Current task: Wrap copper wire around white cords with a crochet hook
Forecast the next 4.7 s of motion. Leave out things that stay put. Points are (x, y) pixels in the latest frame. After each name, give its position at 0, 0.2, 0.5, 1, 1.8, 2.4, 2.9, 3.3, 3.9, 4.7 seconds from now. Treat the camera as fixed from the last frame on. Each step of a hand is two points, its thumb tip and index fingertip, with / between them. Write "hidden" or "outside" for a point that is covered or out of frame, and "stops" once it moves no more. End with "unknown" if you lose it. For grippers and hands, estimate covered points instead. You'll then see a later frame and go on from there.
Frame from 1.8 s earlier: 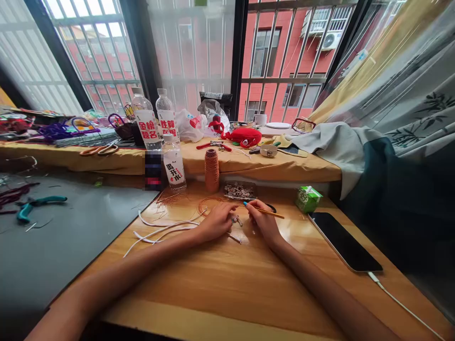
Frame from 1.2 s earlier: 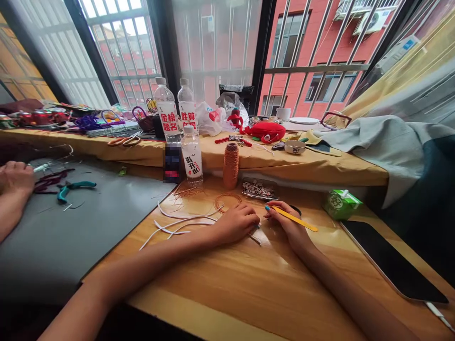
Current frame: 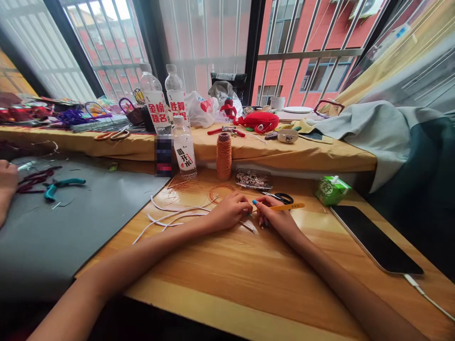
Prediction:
yellow crochet hook: (282, 207) (281, 208) (281, 207) (282, 207) (280, 206) (280, 206) (287, 206) (280, 214) (274, 218) (287, 205)
left hand: (248, 210)/(251, 213) (248, 211)/(251, 213) (248, 211)/(250, 212) (247, 210)/(251, 213) (246, 212)/(250, 214) (249, 215)/(249, 215) (245, 210)/(255, 205) (248, 206)/(249, 201) (246, 205)/(250, 200) (246, 217)/(251, 224)

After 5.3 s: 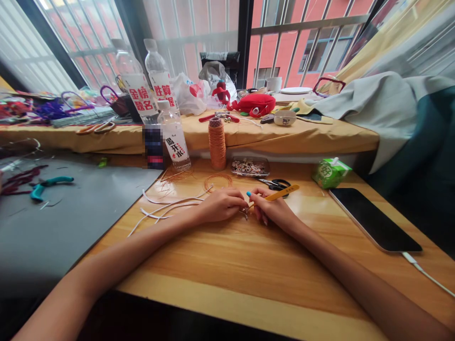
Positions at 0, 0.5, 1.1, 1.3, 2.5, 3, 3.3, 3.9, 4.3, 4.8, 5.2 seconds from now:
yellow crochet hook: (278, 194) (278, 197) (278, 198) (274, 204) (282, 196) (282, 195) (279, 199) (279, 199) (278, 201) (278, 202) (276, 204)
short white cord bundle: (246, 210) (246, 211) (246, 212) (246, 210) (249, 201) (246, 208) (244, 208) (243, 205) stops
left hand: (239, 206)/(248, 212) (242, 207)/(248, 212) (242, 206)/(247, 213) (241, 206)/(247, 213) (240, 202)/(242, 209) (245, 202)/(245, 202) (241, 201)/(245, 201) (239, 203)/(247, 201) (241, 203)/(246, 201) (239, 203)/(245, 201) (239, 200)/(244, 205)

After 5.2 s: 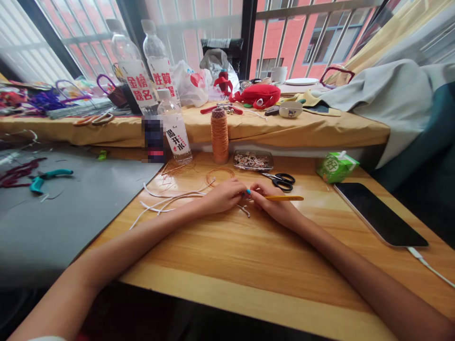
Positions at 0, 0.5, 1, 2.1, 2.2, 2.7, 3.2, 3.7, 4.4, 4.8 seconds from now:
yellow crochet hook: (281, 198) (280, 193) (284, 189) (283, 193) (283, 193) (281, 196) (298, 188) (276, 198) (263, 217) (262, 218)
short white cord bundle: (246, 197) (250, 200) (252, 201) (250, 204) (251, 203) (251, 202) (234, 183) (240, 186) (251, 192) (243, 190)
left hand: (242, 195)/(247, 199) (249, 202)/(247, 201) (248, 199)/(250, 202) (251, 200)/(250, 199) (249, 199)/(250, 198) (247, 197)/(251, 197) (235, 182)/(239, 179) (242, 191)/(242, 190) (252, 197)/(256, 197) (237, 183)/(247, 181)
right hand: (251, 192)/(251, 198) (254, 192)/(255, 197) (256, 186)/(254, 187) (256, 188)/(251, 188) (256, 188)/(251, 187) (259, 186)/(255, 186) (271, 172)/(267, 181) (259, 182)/(259, 177) (255, 189)/(248, 191) (254, 201)/(240, 199)

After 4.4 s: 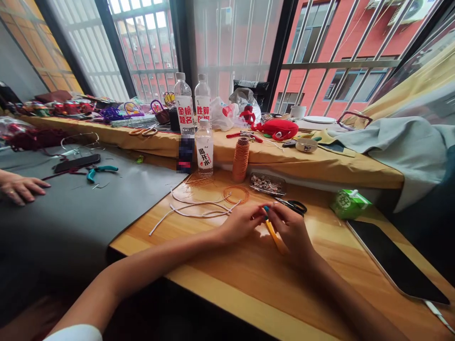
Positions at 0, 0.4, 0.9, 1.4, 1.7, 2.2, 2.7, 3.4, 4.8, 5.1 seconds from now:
short white cord bundle: (264, 212) (258, 208) (255, 223) (269, 216) (272, 206) (261, 213) (266, 224) (266, 204) (253, 228) (253, 229)
left hand: (265, 216)/(268, 217) (253, 201)/(261, 201) (264, 212)/(271, 209) (265, 207)/(272, 202) (266, 217)/(271, 212) (263, 212)/(262, 214) (266, 216)/(268, 214) (253, 211)/(266, 205) (262, 208)/(262, 209) (262, 210)/(259, 205)
right hand: (268, 210)/(262, 210) (266, 220)/(254, 216) (257, 214)/(247, 213) (271, 202)/(265, 205) (276, 199)/(267, 197) (264, 207)/(257, 202) (268, 206)/(267, 210) (281, 198)/(276, 198) (259, 212)/(255, 213) (257, 214)/(253, 214)

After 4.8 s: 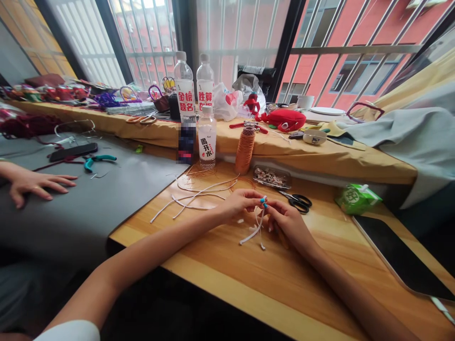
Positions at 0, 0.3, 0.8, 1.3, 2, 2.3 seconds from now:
short white cord bundle: (258, 222) (257, 223) (253, 226) (255, 227) (273, 210) (274, 211)
left hand: (268, 202)/(267, 202) (268, 203)/(265, 198) (267, 201)/(262, 204) (268, 199)/(263, 200) (266, 220)/(273, 217) (261, 218)/(269, 220)
right hand: (264, 206)/(260, 206) (262, 208)/(257, 208) (259, 211)/(253, 212) (259, 212)/(253, 214) (275, 201)/(272, 202) (277, 198)/(274, 202)

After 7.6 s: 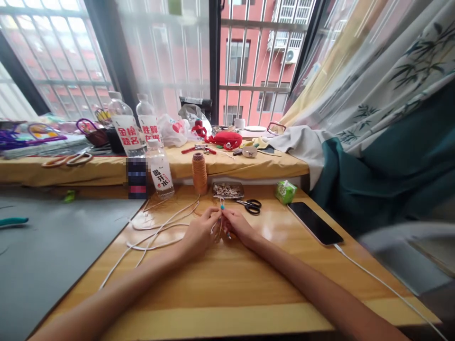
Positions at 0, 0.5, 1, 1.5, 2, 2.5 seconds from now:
short white cord bundle: (220, 220) (221, 217) (222, 217) (221, 217) (217, 227) (218, 231)
left hand: (218, 221)/(224, 212) (218, 220)/(222, 214) (216, 222)/(225, 213) (214, 227)/(228, 220) (217, 216)/(216, 218) (219, 221)/(220, 216)
right hand: (220, 207)/(221, 219) (224, 210)/(220, 209) (226, 208)/(220, 207) (226, 208)/(222, 209) (223, 211)/(221, 213) (222, 211)/(221, 213)

